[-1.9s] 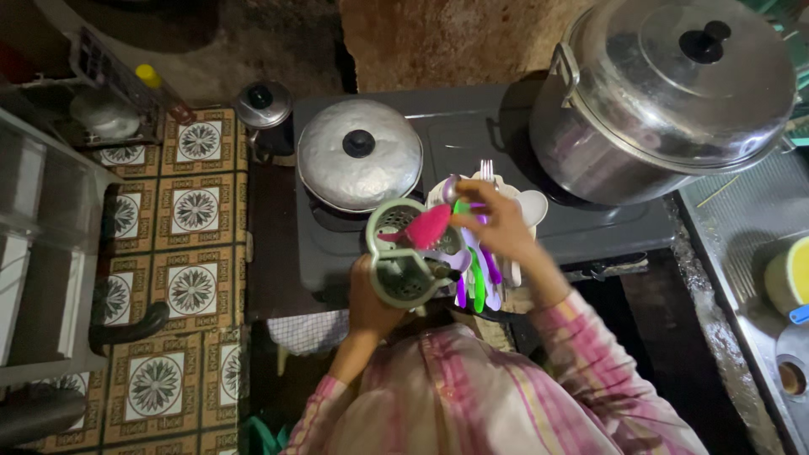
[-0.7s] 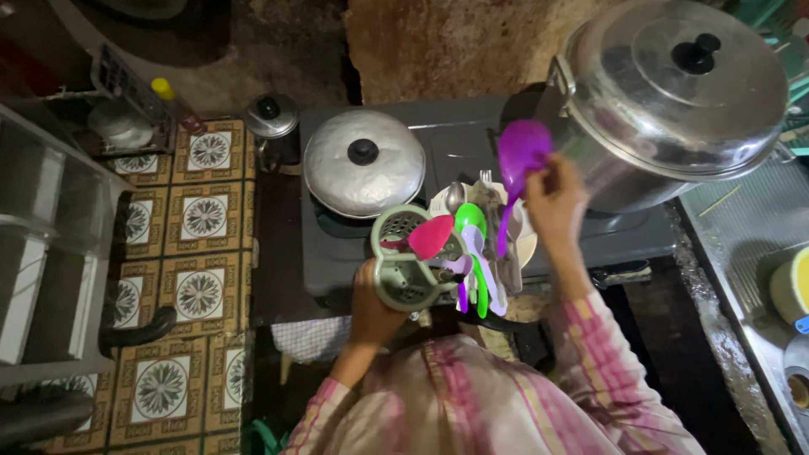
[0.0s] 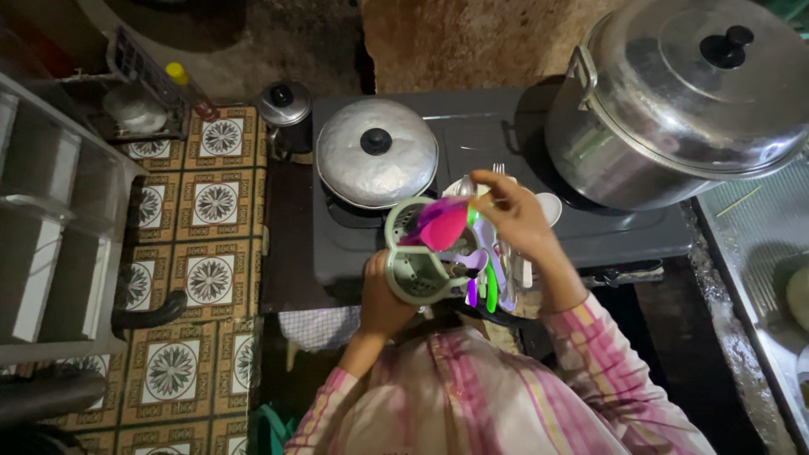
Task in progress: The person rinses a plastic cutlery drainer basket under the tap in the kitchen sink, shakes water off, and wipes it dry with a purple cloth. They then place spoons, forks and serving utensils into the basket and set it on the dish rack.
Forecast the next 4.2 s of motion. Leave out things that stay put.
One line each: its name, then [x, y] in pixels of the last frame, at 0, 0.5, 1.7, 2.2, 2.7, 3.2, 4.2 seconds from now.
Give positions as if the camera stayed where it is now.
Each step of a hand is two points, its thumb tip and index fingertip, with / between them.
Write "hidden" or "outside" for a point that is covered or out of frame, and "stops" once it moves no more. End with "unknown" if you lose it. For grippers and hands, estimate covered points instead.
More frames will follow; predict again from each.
pale green cutlery drainer basket: [426, 252] [420, 250] [432, 249] [428, 245] [420, 247] [398, 248] [413, 245]
pink plastic spatula: [442, 231] [434, 229] [449, 228] [443, 220] [434, 218] [410, 219] [428, 219]
purple plastic ladle: [437, 212] [427, 215] [462, 201] [443, 204] [428, 206] [400, 207] [418, 207]
green plastic serving spoon: [488, 259] [488, 259] [461, 178] [428, 202] [421, 199] [396, 197] [412, 198]
lavender plastic spoon: [496, 263] [490, 258] hidden [518, 167] [482, 229] [447, 234] [459, 232]
white rice paddle: [546, 210] [546, 210] [546, 210] [546, 210] [546, 210] [546, 210] [582, 154]
left hand: [431, 290]/[393, 247] [432, 289]/[405, 258] [429, 284]/[399, 244] [432, 283]/[402, 243] [431, 282]/[406, 250] [414, 287]/[384, 253] [427, 284]/[402, 251]
right hand: [473, 205]/[477, 180] [476, 213]/[488, 195] [525, 150]/[515, 139] [577, 153]/[571, 144] [514, 207]/[512, 204] [560, 196]/[568, 189] [632, 165]/[642, 149]

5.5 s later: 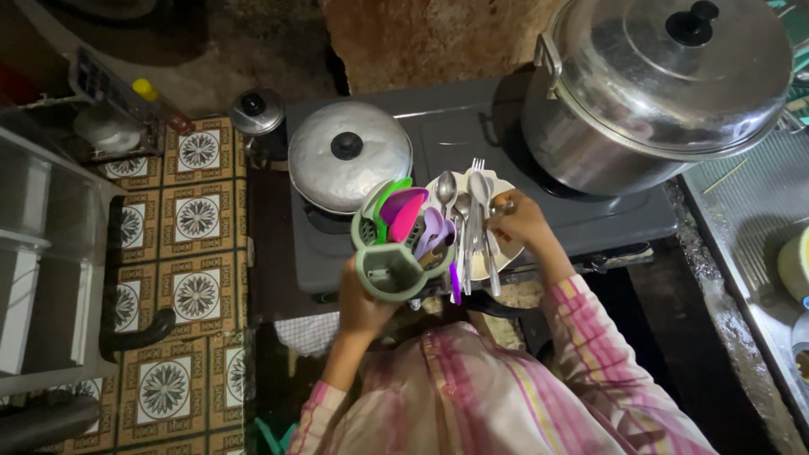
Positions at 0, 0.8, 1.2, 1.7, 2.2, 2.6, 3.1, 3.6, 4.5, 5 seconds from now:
lavender plastic spoon: [431, 227] [419, 219] [420, 218] [419, 213] [417, 210] [416, 209] [413, 209] [417, 207] stops
white plastic spoon: [479, 193] hidden hidden [488, 155] [433, 218] [420, 228] [425, 226] [421, 223] [409, 224] [409, 222]
white plastic spoon: hidden hidden hidden hidden hidden hidden [440, 265] [510, 142] [430, 238] [436, 238]
right hand: [491, 223]/[497, 205] [465, 208]/[462, 194] [456, 229]/[459, 209] [454, 216]/[467, 180] [437, 237]/[442, 190] [477, 215]/[474, 204] [436, 229]/[440, 214] [470, 192]/[479, 174] [480, 258]/[483, 241] [481, 227]/[501, 210]

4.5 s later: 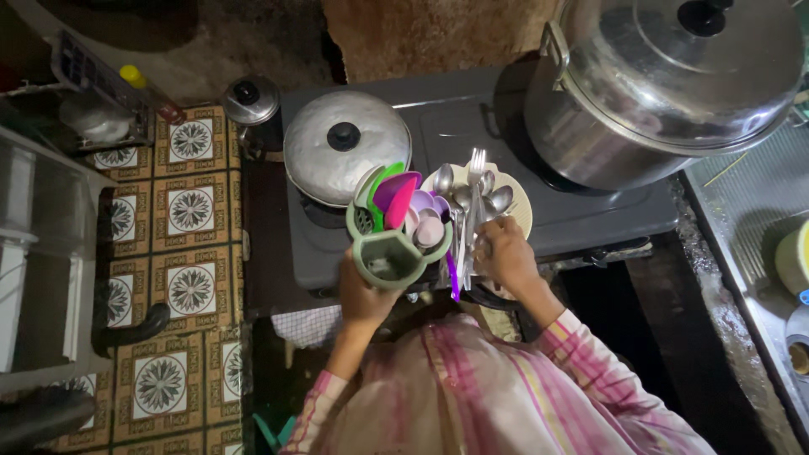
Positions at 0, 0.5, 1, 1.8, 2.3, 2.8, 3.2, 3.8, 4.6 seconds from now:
pale green cutlery drainer basket: [393, 240] [392, 238] [394, 238] [401, 232] [401, 231] [396, 226] [393, 226] [407, 229] [401, 231]
pink plastic spatula: [399, 206] [400, 203] [399, 204] [405, 192] [421, 184] [418, 185] [419, 183] [414, 191] [414, 191]
purple plastic ladle: [387, 192] [386, 192] [385, 191] [399, 181] [412, 171] [408, 175] [409, 172] [405, 181] [403, 183]
green plastic serving spoon: [378, 183] [377, 183] [376, 182] [388, 177] [402, 166] [399, 168] stops
white rice paddle: [365, 183] [364, 183] [365, 183] [377, 177] [390, 165] [388, 168] stops
white plastic spoon: [430, 231] [435, 232] [437, 231] [447, 219] [454, 211] [450, 212] [453, 211] [447, 216] hidden
bunch of metal forks and spoons: [477, 196] [482, 198] [491, 213] [431, 193] [391, 228] [383, 235] [390, 244] [473, 179] [389, 237]
left hand: [415, 273]/[371, 241] [416, 272]/[372, 239] [416, 272]/[373, 243] [428, 262]/[390, 233] [429, 255]/[384, 224] [414, 249]/[384, 229] [424, 255]/[380, 226] stops
right hand: [480, 251]/[482, 234] [480, 219]/[500, 203] [500, 220]/[498, 215] [429, 216]/[434, 196] [428, 238]/[424, 221] [408, 237]/[400, 224] [403, 230]/[398, 211] [492, 159]/[489, 142] [426, 217]/[424, 200]

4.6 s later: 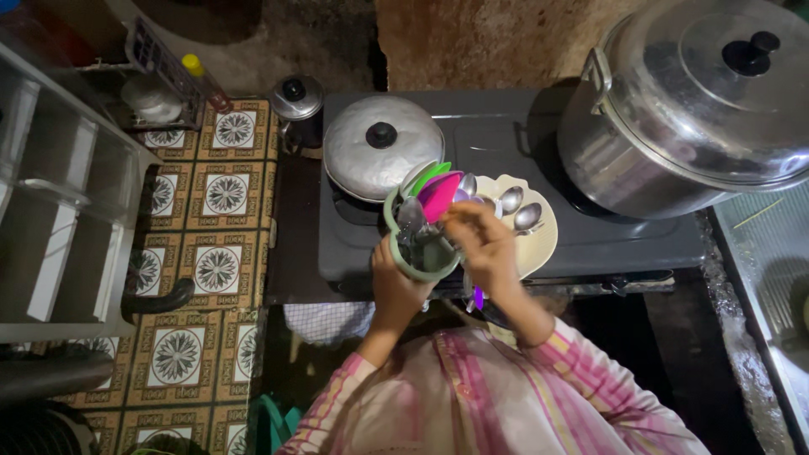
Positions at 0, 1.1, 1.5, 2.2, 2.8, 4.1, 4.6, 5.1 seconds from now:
pale green cutlery drainer basket: [423, 236] [406, 245] stops
pink plastic spatula: [441, 198] [410, 207] [410, 207] [417, 204] [421, 203] [412, 207] stops
purple plastic ladle: [431, 190] [398, 200] [398, 200] [404, 200] [409, 197] [399, 202] stops
green plastic serving spoon: [425, 178] [392, 187] [394, 186] [398, 187] [404, 184] [394, 188] stops
white rice paddle: [413, 176] [379, 190] [381, 189] [386, 190] [391, 187] [378, 194] stops
bunch of metal forks and spoons: [420, 234] [389, 245] [390, 244] [397, 243] [398, 240] [392, 242] stops
white plastic fork: hidden hidden [491, 249] [512, 180] [453, 217] [427, 224] stops
metal spoon: hidden hidden hidden hidden [525, 217] [524, 218] [511, 191] [436, 248]
left hand: [445, 268]/[400, 229] [434, 276]/[392, 255] [434, 276]/[386, 250] [439, 275]/[400, 251] [440, 275]/[394, 246] [431, 275]/[390, 250] stops
right hand: [451, 225]/[450, 208] [477, 231]/[499, 205] [498, 221]/[510, 198] [515, 191]/[528, 169] [456, 225]/[458, 204] [497, 247]/[510, 220] [513, 202]/[545, 150] [508, 206]/[515, 200]

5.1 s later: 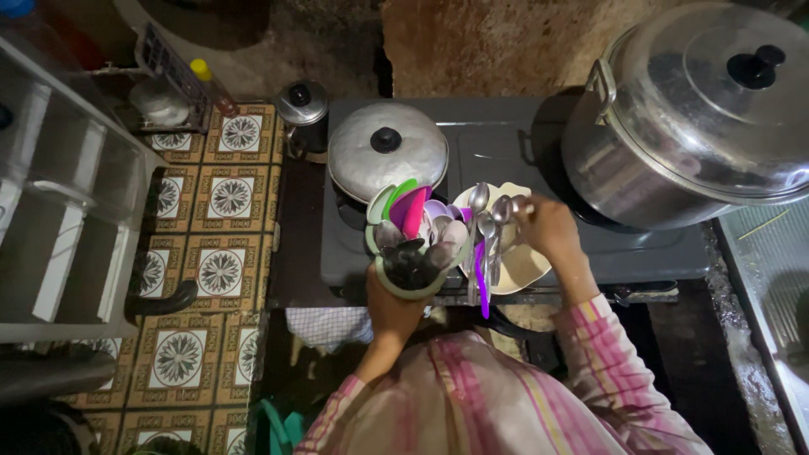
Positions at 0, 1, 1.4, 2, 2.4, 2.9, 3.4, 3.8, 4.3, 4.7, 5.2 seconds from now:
bunch of metal spoons: [497, 227] [498, 226] [517, 222] [442, 228] [418, 263] [439, 247] stops
pair of metal spoons: hidden hidden hidden hidden hidden hidden hidden [494, 209] [473, 240] [472, 235] [500, 223]
right hand: [512, 213]/[519, 207] [492, 236]/[506, 218] [513, 223]/[509, 219] [426, 258]/[435, 247] [436, 280]/[439, 257] [469, 229]/[466, 219] [477, 239]/[477, 222] [468, 257]/[474, 245] [472, 279]/[481, 270] [466, 263]/[486, 247] [495, 262]/[494, 243]

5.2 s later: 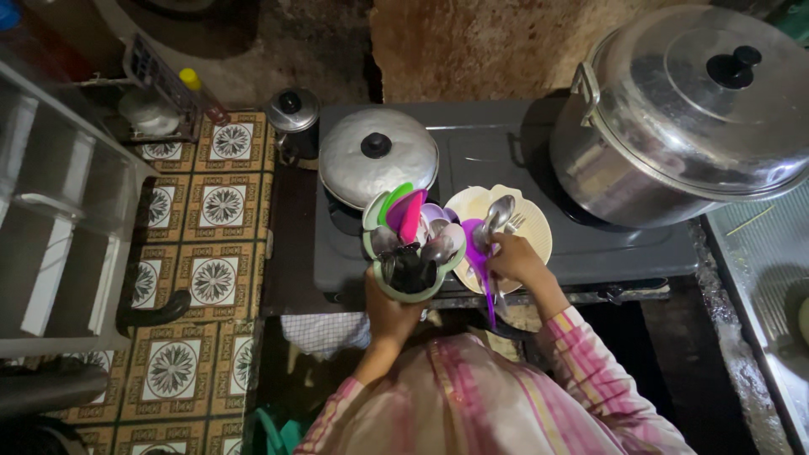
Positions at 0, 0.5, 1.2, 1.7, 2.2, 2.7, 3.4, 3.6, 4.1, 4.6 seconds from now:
pink plastic spatula: [411, 217] [412, 217] [413, 218] [412, 217] [411, 218] [411, 226] [412, 233] [416, 220] [426, 207] [416, 229]
pair of metal spoons: [493, 225] [526, 195] [458, 250] [418, 274] [418, 276] [416, 279] [417, 281] [417, 279] [416, 276] [414, 272]
bright violet plastic serving spoon: [475, 245] [475, 245] [475, 245] [475, 245] [484, 233] [482, 156] [400, 207] [378, 285] [360, 288] [417, 179]
left hand: [435, 287]/[392, 261] [440, 283]/[395, 260] [439, 285]/[392, 259] [436, 283]/[400, 260] [437, 281]/[396, 261] [439, 285]/[399, 263] [439, 284]/[402, 259] [421, 276]/[415, 256] [431, 290]/[398, 253] [434, 287]/[397, 261]
right hand: [489, 264]/[488, 245] [496, 221]/[493, 209] [430, 272]/[430, 258] [442, 291]/[440, 240] [478, 260]/[487, 237] [440, 198]/[438, 186] [429, 215]/[414, 196] [431, 220]/[417, 175] [399, 273]/[382, 262] [415, 209]/[411, 191]

